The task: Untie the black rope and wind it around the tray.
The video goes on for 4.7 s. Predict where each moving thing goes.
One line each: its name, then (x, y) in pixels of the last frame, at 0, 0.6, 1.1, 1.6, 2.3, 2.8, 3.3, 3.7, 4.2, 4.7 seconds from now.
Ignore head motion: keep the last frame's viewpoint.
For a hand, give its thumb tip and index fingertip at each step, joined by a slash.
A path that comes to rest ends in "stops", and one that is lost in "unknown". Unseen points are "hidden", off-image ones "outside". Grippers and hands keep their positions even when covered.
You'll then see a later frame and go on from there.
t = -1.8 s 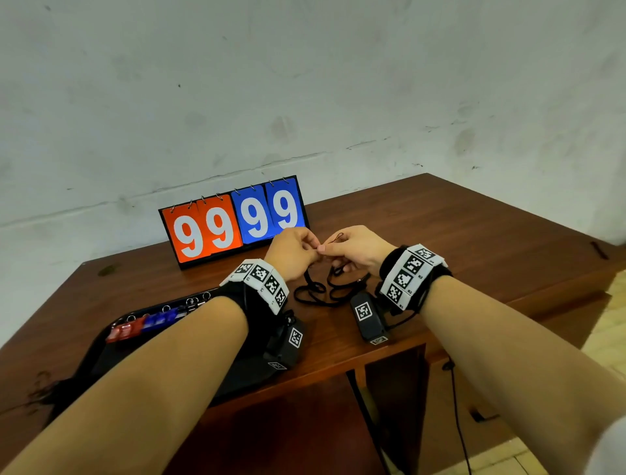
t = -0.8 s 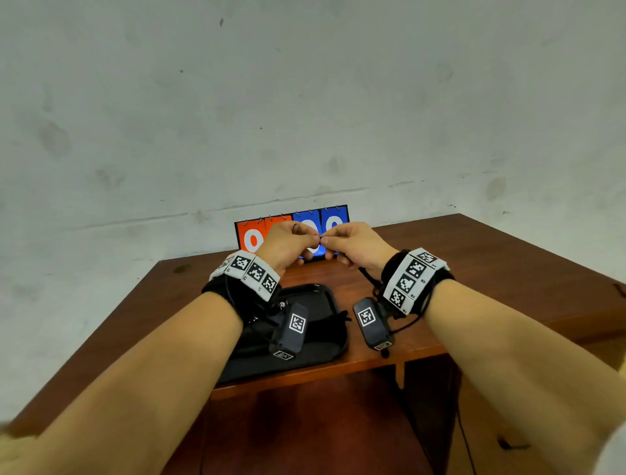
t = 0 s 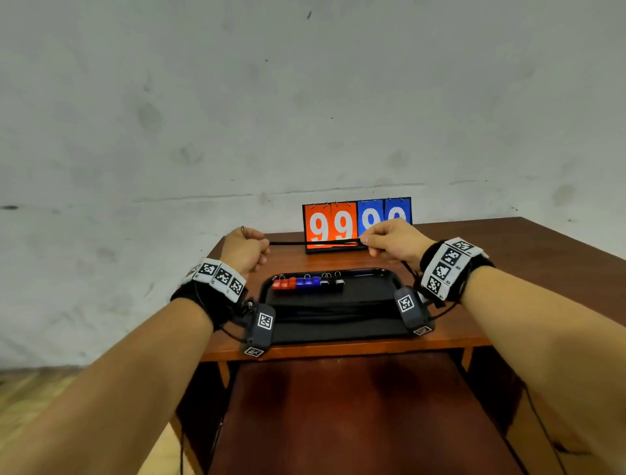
black rope: (328, 242) (324, 278) (332, 305) (331, 307) hidden hidden hidden hidden hidden hidden
black rope: (460, 273) (460, 273) (460, 273) (460, 273) (460, 273) (470, 275) (462, 276) (471, 271) (497, 266) (491, 262)
left hand: (263, 244)/(261, 237) (246, 280)/(247, 280) (259, 301)/(259, 302) (261, 306)/(259, 302) (373, 266)/(376, 264) (439, 267)/(444, 267) (447, 271)/(454, 271) (447, 267)/(452, 268) (481, 259)/(476, 247) (464, 233)/(467, 236)
right hand: (362, 235)/(363, 244) (394, 277)/(392, 279) (408, 299)/(406, 300) (399, 303)/(403, 302) (468, 278)/(460, 274) (495, 284)/(480, 278) (468, 286)/(459, 283) (471, 274)/(471, 276) (469, 249)/(473, 243) (469, 223)/(450, 229)

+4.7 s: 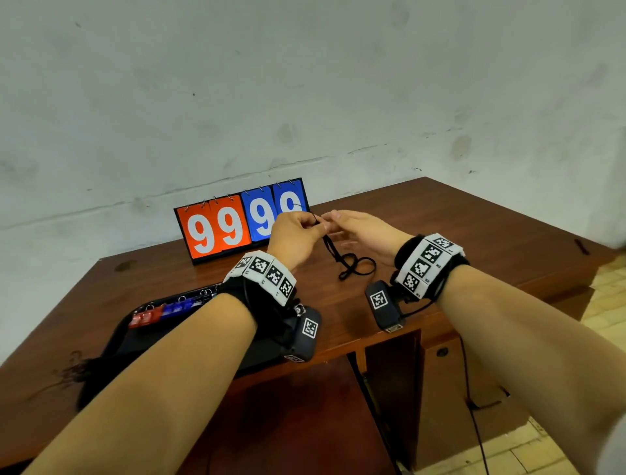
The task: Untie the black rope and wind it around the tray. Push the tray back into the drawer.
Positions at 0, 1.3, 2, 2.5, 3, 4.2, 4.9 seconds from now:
black rope: (346, 261) (195, 258) (156, 322) (174, 345) (173, 350) hidden hidden
bundle of black ropes: (122, 363) (122, 363) (122, 363) (122, 363) (122, 363) (136, 377) (151, 352)
left hand: (328, 223)/(329, 227) (93, 257)/(95, 257) (64, 332)/(62, 336) (89, 354)/(85, 358) (93, 366)/(86, 366) (132, 373)/(145, 354) (129, 359)/(136, 345)
right hand: (331, 211)/(319, 219) (239, 242)/(238, 244) (264, 295)/(266, 299) (274, 306)/(281, 310) (270, 310)/(275, 310) (252, 338)/(237, 329) (275, 308)/(263, 307)

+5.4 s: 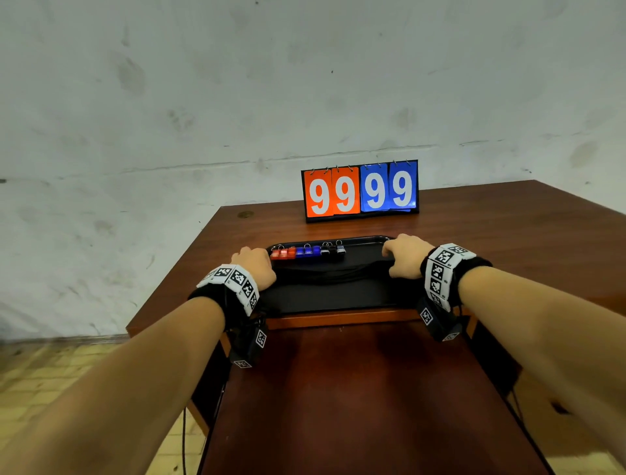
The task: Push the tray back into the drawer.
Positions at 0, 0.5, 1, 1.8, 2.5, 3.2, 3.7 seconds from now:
black tray with binder clips: (335, 277) (336, 276) (337, 281) (346, 345) (351, 411) (350, 424) (350, 425)
bundle of black ropes: (331, 274) (337, 277) (337, 282) (345, 350) (351, 418) (350, 431) (350, 431)
left hand: (269, 277)/(268, 271) (255, 292)/(255, 292) (253, 303)/(263, 295) (229, 373)/(247, 370) (215, 447)/(236, 433) (232, 451)/(250, 440) (232, 457)/(253, 452)
right hand: (390, 272)/(384, 256) (421, 285)/(423, 278) (428, 291)/(416, 278) (472, 358)/(448, 343) (506, 439)/(476, 414) (486, 453)/(459, 429) (480, 456)/(455, 424)

